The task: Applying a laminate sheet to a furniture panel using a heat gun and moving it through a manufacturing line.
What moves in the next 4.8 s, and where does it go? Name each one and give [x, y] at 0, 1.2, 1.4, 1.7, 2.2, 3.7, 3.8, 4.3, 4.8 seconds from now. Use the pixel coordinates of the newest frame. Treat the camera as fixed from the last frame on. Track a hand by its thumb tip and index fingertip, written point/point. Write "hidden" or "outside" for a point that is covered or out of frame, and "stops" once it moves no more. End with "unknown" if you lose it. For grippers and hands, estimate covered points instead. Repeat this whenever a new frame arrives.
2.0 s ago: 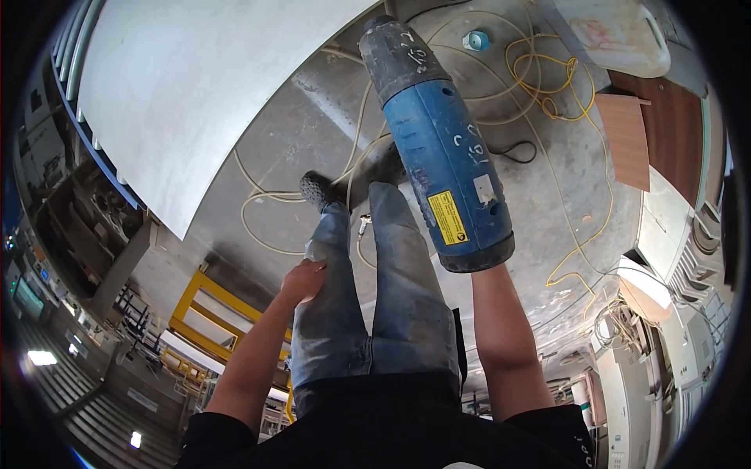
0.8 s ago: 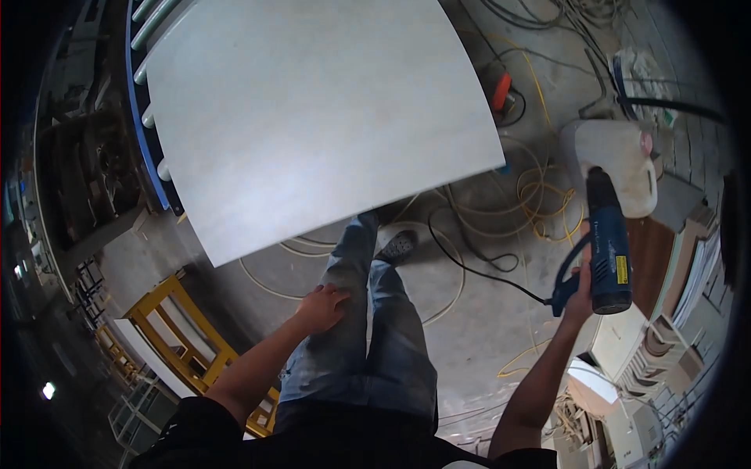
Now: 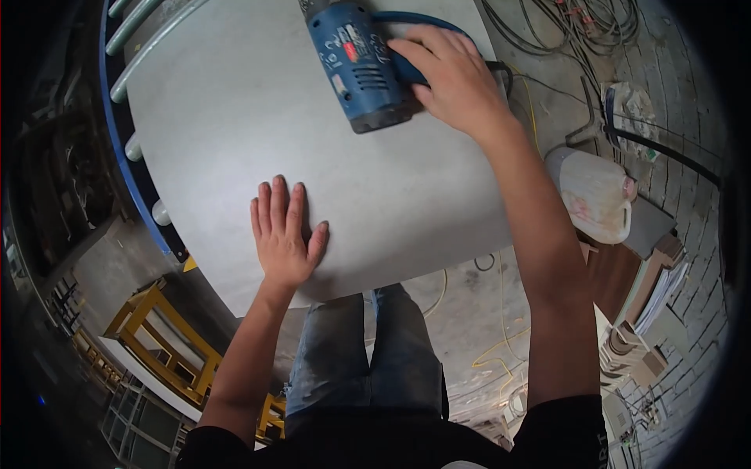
blue heat gun: [358, 61] [425, 114] stops
white edge banding strip: hidden hidden hidden hidden [486, 239] [408, 323] [411, 325] [407, 324] [367, 322]
left hand: [320, 224]/[298, 185] [512, 197]/[531, 171] [511, 198]/[527, 174] [514, 198]/[528, 174] [514, 204]/[523, 173] [512, 205]/[520, 175] [514, 207]/[522, 177] [467, 227]/[486, 189] [428, 236]/[446, 198]
right hand: [422, 82]/[399, 44] [501, 237]/[510, 238] [493, 255]/[501, 257] [491, 267]/[503, 258] [489, 254]/[495, 255] [411, 332]/[415, 335] [413, 337]/[417, 339] [423, 284]/[430, 268] [365, 329]/[368, 330]

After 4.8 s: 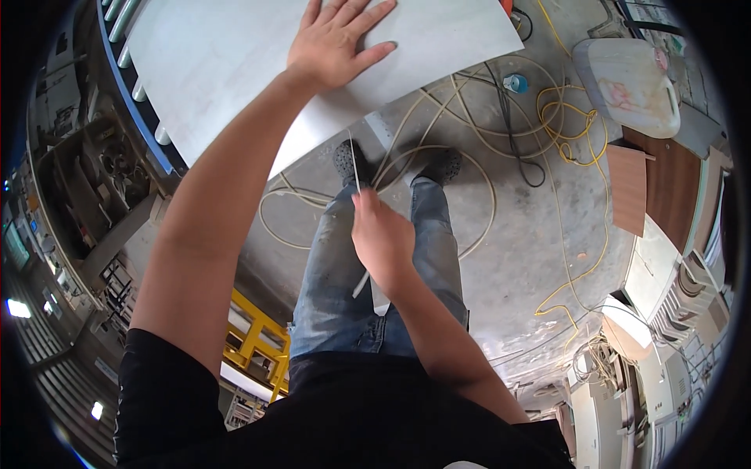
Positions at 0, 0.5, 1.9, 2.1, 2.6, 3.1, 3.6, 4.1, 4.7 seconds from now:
white edge banding strip: [358, 193] [308, 224] [235, 233] [228, 255] [248, 307] [330, 304] [318, 324] [324, 332] [304, 380]
left hand: [387, 45]/outside [367, 55]/[375, 10] [262, 144]/[259, 103] [263, 140]/[258, 94] [262, 143]/[255, 100] [228, 205]/[232, 191] [276, 296]/[287, 282] [286, 312]/[281, 303] [296, 386]/[307, 369]
right hand: [355, 202]/[363, 207] [345, 175]/[367, 155] [263, 188]/[274, 184] [247, 229]/[252, 229] [277, 306]/[280, 298] [332, 328]/[330, 325] [321, 332]/[324, 325] [363, 355]/[370, 350] [292, 378]/[294, 375]

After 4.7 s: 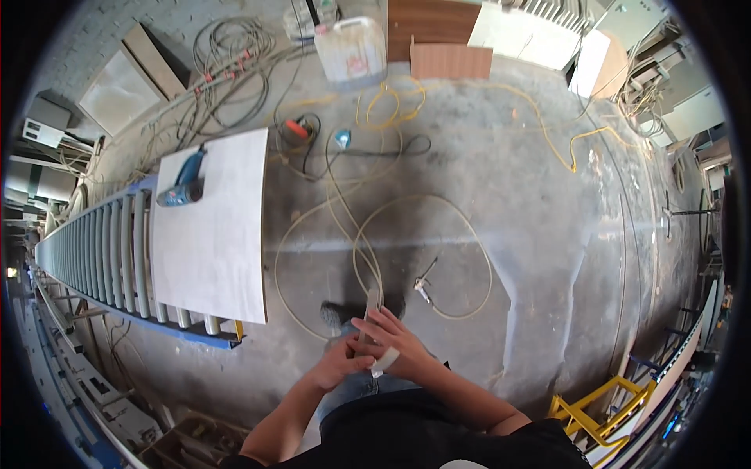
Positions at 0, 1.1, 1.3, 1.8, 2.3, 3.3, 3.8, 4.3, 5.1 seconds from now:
white edge banding strip: [378, 349] [276, 326] [219, 338] [168, 340] [184, 374] outside outside outside outside
left hand: [370, 356]/[376, 343] [277, 344]/[275, 328] [251, 360]/[248, 341] [213, 373]/[195, 361] [240, 394]/[215, 387] outside outside outside outside
right hand: [369, 359]/[358, 346] [281, 318]/[271, 297] [197, 333]/[178, 309] [134, 309]/[126, 290] [137, 352]/[127, 342] outside outside outside outside

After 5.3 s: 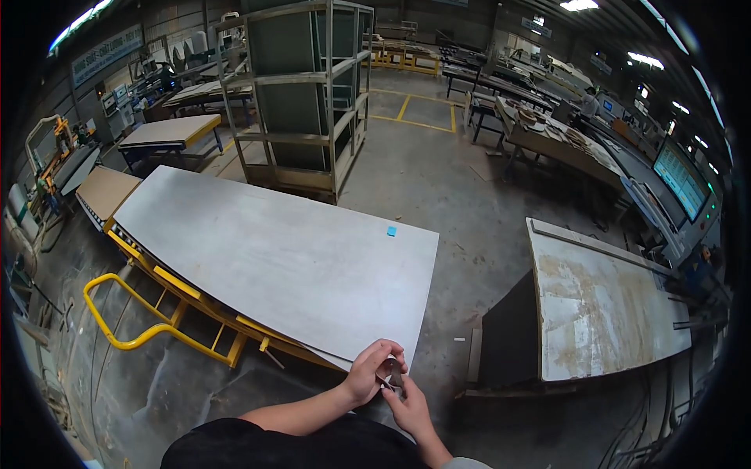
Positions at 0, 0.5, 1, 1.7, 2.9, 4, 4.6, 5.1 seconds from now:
white edge banding strip: [392, 375] [401, 369] [402, 366] [394, 351] [374, 374] [461, 357] [560, 322] [560, 346]
left hand: [386, 347]/[399, 350] [399, 339]/[412, 340] [393, 330]/[411, 350] [384, 342]/[402, 325] [346, 313]/[357, 345] [295, 402]/[293, 407] [304, 388]/[305, 391] [296, 386]/[296, 390]
right hand: [387, 390]/[396, 374] [401, 384]/[401, 384] [398, 387]/[398, 385] [406, 380]/[404, 385] [377, 390]/[399, 397] [460, 367]/[456, 373] [552, 345]/[557, 345] [548, 361]/[558, 365]

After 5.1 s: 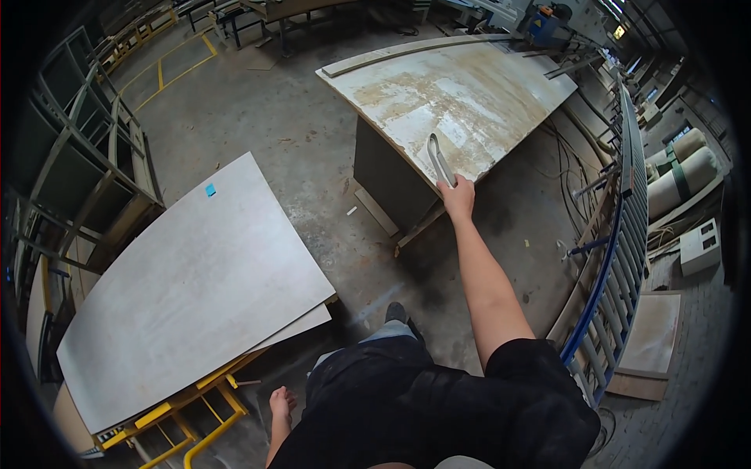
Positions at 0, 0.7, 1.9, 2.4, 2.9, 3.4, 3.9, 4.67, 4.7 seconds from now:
white edge banding strip: [440, 161] [425, 298] outside outside outside outside outside stops
left hand: [282, 387]/[286, 388] [293, 370]/[293, 373] [425, 411]/[422, 405] [446, 413]/[442, 413] [522, 448]/[518, 447] [474, 443]/[472, 444] outside [504, 453]/[496, 445] [503, 455]/[495, 447]
right hand: [440, 182]/[453, 177] [437, 321]/[441, 323] outside outside outside outside outside outside outside

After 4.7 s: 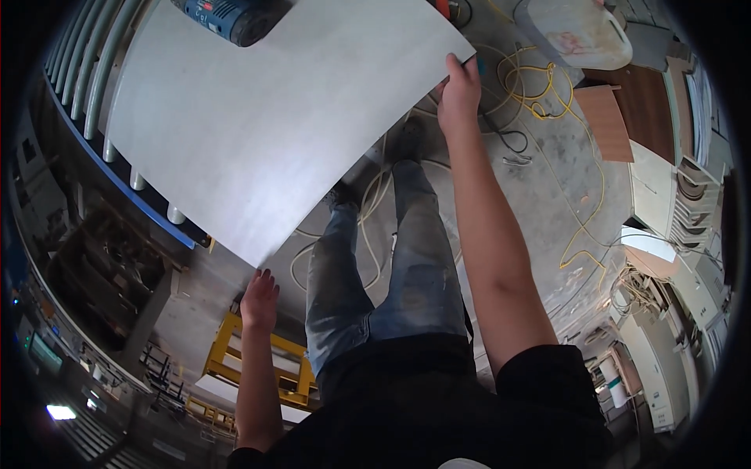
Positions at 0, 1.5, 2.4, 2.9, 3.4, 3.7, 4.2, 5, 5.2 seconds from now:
left hand: [257, 280]/[256, 272] [347, 77]/[344, 39] [264, 196]/[246, 169] [274, 273]/[254, 266] [278, 268]/[270, 264] [278, 269]/[275, 260] [263, 275]/[271, 263] [255, 237]/[264, 234] [260, 253]/[268, 250]
right hand: [452, 62]/[459, 53] [342, 162]/[389, 128] [276, 280]/[291, 238] [303, 290]/[300, 283] [314, 251]/[316, 249] [307, 228]/[307, 230] [297, 232]/[294, 228] [368, 129]/[364, 92] outside

